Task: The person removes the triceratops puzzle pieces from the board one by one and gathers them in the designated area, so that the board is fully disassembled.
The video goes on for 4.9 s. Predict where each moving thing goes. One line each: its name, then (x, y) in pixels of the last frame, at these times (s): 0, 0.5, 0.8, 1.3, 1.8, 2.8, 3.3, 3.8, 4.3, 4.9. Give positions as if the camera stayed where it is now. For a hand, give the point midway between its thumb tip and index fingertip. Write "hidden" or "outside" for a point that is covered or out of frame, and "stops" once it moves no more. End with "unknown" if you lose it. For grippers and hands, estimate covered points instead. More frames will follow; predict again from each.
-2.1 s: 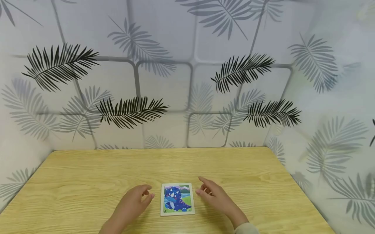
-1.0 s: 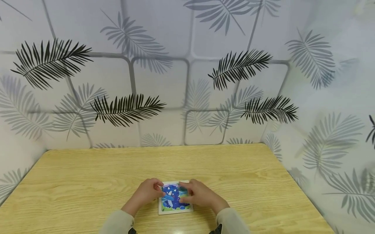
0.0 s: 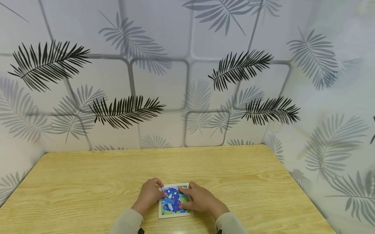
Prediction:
pink and blue corner puzzle piece: (166, 191) (166, 191) (166, 191) (165, 191) (165, 190) (165, 190) (159, 190) (134, 193) (130, 194) (129, 195)
left hand: (167, 185) (167, 185) (167, 185) (167, 185) (168, 185) (167, 183) (159, 181) (137, 184) (132, 185) (132, 185)

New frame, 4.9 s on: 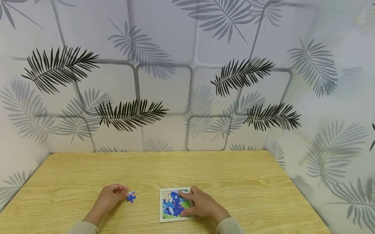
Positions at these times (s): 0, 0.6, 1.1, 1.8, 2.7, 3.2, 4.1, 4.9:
blue puzzle piece with pink edge: (175, 194) (175, 194) (175, 194) (175, 194) (175, 194) (175, 194) (169, 192) (145, 190)
left hand: (134, 187) (149, 185) (169, 187) (172, 190) (172, 191) (172, 189) (166, 187) (144, 185)

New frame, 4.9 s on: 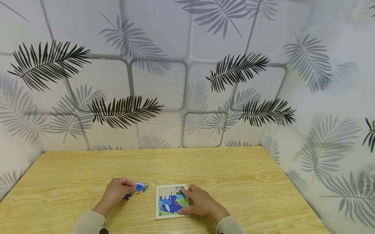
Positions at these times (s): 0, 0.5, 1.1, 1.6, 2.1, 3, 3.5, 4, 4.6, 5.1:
left hand: (140, 183) (137, 184) (138, 184) (148, 181) (169, 183) (178, 188) (179, 188) (180, 188) stops

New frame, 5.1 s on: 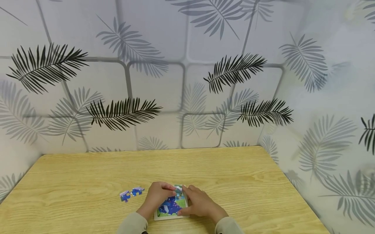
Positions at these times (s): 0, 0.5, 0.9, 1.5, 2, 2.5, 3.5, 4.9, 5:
teal mountain corner puzzle piece: (178, 190) (162, 186) (150, 187) stops
left hand: (178, 186) (162, 182) (151, 182) (150, 186) (150, 186) (151, 185) (150, 186) (164, 196) (163, 195)

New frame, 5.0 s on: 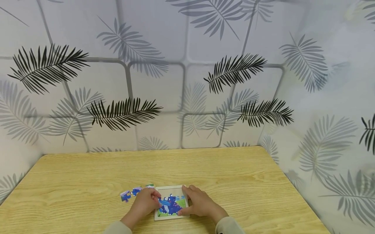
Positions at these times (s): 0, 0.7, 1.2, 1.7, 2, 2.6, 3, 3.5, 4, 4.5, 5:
light blue edge puzzle piece: (164, 203) (164, 202) (164, 202) (164, 202) (164, 202) (163, 200) (153, 201) (136, 208) (127, 208) stops
left hand: (164, 195) (164, 195) (163, 195) (162, 193) (163, 192) (162, 190) (152, 191) (136, 199) (128, 200) (128, 199) (135, 195)

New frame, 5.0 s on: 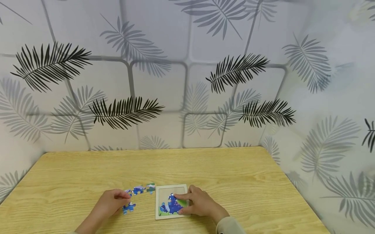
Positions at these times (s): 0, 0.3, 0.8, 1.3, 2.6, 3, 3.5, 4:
left hand: (136, 193) (147, 193) (165, 191) (172, 193) (172, 195) (170, 193) stops

